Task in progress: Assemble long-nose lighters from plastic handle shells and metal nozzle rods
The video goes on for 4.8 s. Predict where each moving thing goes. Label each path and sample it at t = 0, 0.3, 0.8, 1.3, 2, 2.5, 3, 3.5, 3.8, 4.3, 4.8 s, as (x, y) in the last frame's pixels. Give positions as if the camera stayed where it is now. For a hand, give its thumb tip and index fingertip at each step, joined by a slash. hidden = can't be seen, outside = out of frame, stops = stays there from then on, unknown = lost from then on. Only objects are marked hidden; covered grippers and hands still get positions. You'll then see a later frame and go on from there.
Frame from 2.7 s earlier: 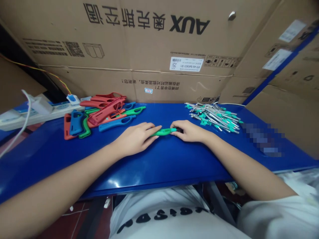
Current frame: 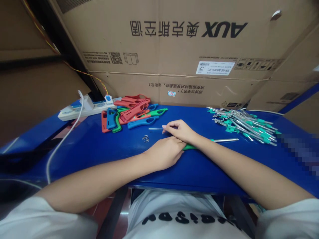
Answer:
green long-nose lighter: (192, 147) (193, 147) (196, 144) (203, 141) (203, 141) (204, 140) (200, 141) (191, 143) (190, 143) stops
small dark-red screwdriver: (165, 128) (166, 129) (175, 115) (196, 116) (197, 118) (202, 119) (199, 121) (193, 122) (192, 123) (188, 126) (190, 127)
left hand: (182, 151)/(186, 149) (183, 150)/(186, 149) (183, 148)/(189, 144) (187, 134)/(182, 124) (184, 128)/(181, 128) (186, 136)/(184, 137) (190, 143)/(189, 143) (183, 148)/(188, 139) (183, 149)/(188, 141) (184, 149)/(184, 144) (184, 149)/(184, 144)
right hand: (161, 127)/(164, 132) (159, 128)/(164, 130) (176, 115)/(177, 113) (197, 107)/(199, 114) (201, 108)/(202, 115) (196, 111)/(199, 113) (195, 119)/(192, 104) (188, 120)/(188, 111) (188, 122)/(186, 112) (184, 127)/(179, 116) (182, 128)/(179, 122)

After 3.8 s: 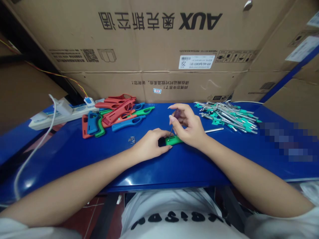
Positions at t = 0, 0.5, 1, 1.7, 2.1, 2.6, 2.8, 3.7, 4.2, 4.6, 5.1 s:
small dark-red screwdriver: (174, 120) (170, 124) (172, 124) (170, 125) (170, 125) (173, 123) (171, 125) (172, 125) (171, 126) stops
right hand: (170, 120)/(168, 110) (167, 125)/(160, 114) (165, 127)/(161, 120) (167, 125)/(158, 117) (167, 123)/(161, 118) (165, 124)/(167, 121) (169, 120)/(163, 115) (172, 117)/(163, 109) (170, 119)/(161, 112) (170, 119)/(159, 113) (168, 123)/(158, 113)

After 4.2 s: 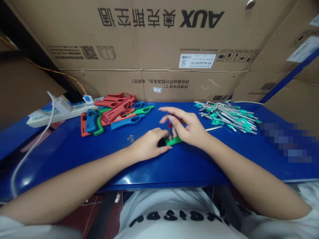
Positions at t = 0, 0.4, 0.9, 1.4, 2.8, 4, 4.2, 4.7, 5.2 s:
green long-nose lighter: (176, 140) (176, 140) (175, 141) (175, 141) (176, 140) (169, 125) (166, 113) (173, 103) (170, 103)
small dark-red screwdriver: (170, 125) (169, 125) (169, 125) (169, 126) (171, 124) (204, 110) (204, 112) stops
left hand: (171, 147)/(171, 142) (171, 147)/(171, 142) (171, 147)/(171, 142) (171, 147)/(171, 142) (172, 148)/(171, 142) (149, 130)/(150, 128) (146, 116)/(147, 115) (158, 105)/(158, 102) unknown
right hand: (170, 118)/(160, 111) (170, 118)/(158, 112) (167, 122)/(157, 112) (169, 121)/(158, 115) (163, 127)/(166, 126) (204, 108)/(199, 107) (202, 114)/(198, 114) (204, 118)/(207, 119) (203, 118)/(206, 122)

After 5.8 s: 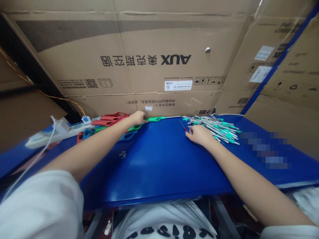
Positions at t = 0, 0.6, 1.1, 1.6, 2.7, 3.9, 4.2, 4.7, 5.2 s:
small dark-red screwdriver: (185, 129) (185, 128) (189, 126) (187, 122) stops
red handle shell half: hidden hidden hidden hidden (114, 123) (118, 122) (119, 121) (125, 113) (161, 145)
red handle shell half: hidden hidden hidden hidden (114, 125) (118, 124) (119, 123) (124, 115) (160, 142)
left hand: (148, 121)/(147, 118) (149, 120)/(148, 116) (144, 122)/(145, 119) (133, 134)/(131, 130) (117, 128)/(115, 122) (117, 125)/(117, 124) (117, 122)/(119, 121) (125, 118)/(126, 115) (156, 150)/(159, 147)
right hand: (187, 133)/(190, 136) (186, 132)/(190, 135) (187, 129)/(191, 133) (171, 136)/(178, 139) (170, 137)/(178, 143) (170, 137)/(179, 142) (170, 137)/(179, 143) (169, 137)/(173, 141) (161, 150)/(160, 146)

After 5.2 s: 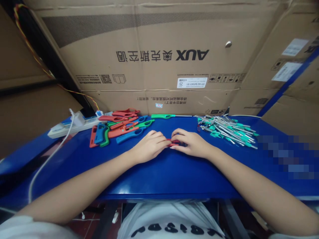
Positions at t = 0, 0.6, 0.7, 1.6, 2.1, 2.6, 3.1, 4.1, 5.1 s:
red handle shell half: (172, 143) (167, 140) (169, 141) (174, 145) (171, 144) (174, 129) (174, 132) (167, 135) (168, 138)
red handle shell half: (171, 140) (166, 136) (164, 134) (162, 136) (162, 135) (163, 138) (169, 145) (171, 147) (168, 145)
left hand: (168, 147)/(170, 145) (160, 142)/(165, 138) (160, 142)/(163, 140) (161, 148)/(160, 142) (157, 142)/(162, 141) (157, 143)/(161, 140) (160, 149)/(166, 146) (158, 138)/(162, 136) (159, 148)/(160, 144)
right hand: (173, 148)/(171, 144) (178, 142)/(179, 143) (179, 143)/(181, 143) (194, 147)/(191, 145) (190, 143)/(188, 142) (191, 130)/(191, 131) (188, 135)/(190, 137) (188, 142)/(194, 147) (222, 128)/(221, 123)

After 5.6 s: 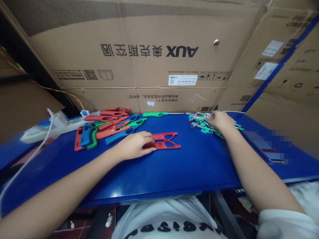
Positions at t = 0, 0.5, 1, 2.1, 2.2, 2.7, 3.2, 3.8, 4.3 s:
small igniter with wires: hidden (207, 116) (176, 123) (163, 129) (162, 132) (163, 137) (165, 141) stops
left hand: (153, 148)/(155, 145) (153, 150)/(154, 146) (153, 151)/(152, 147) (154, 134)/(156, 130) (153, 132)/(154, 129) (154, 133)/(156, 134) (163, 146)/(165, 140) (164, 148)/(163, 146) (165, 152)/(164, 135)
right hand: (211, 122)/(210, 120) (209, 118)/(209, 116) (185, 124)/(185, 124) (176, 134)/(172, 132) (176, 135)/(170, 134) (175, 136)/(173, 135) (171, 145)/(170, 143) (170, 146)/(168, 146) (174, 143)/(174, 142)

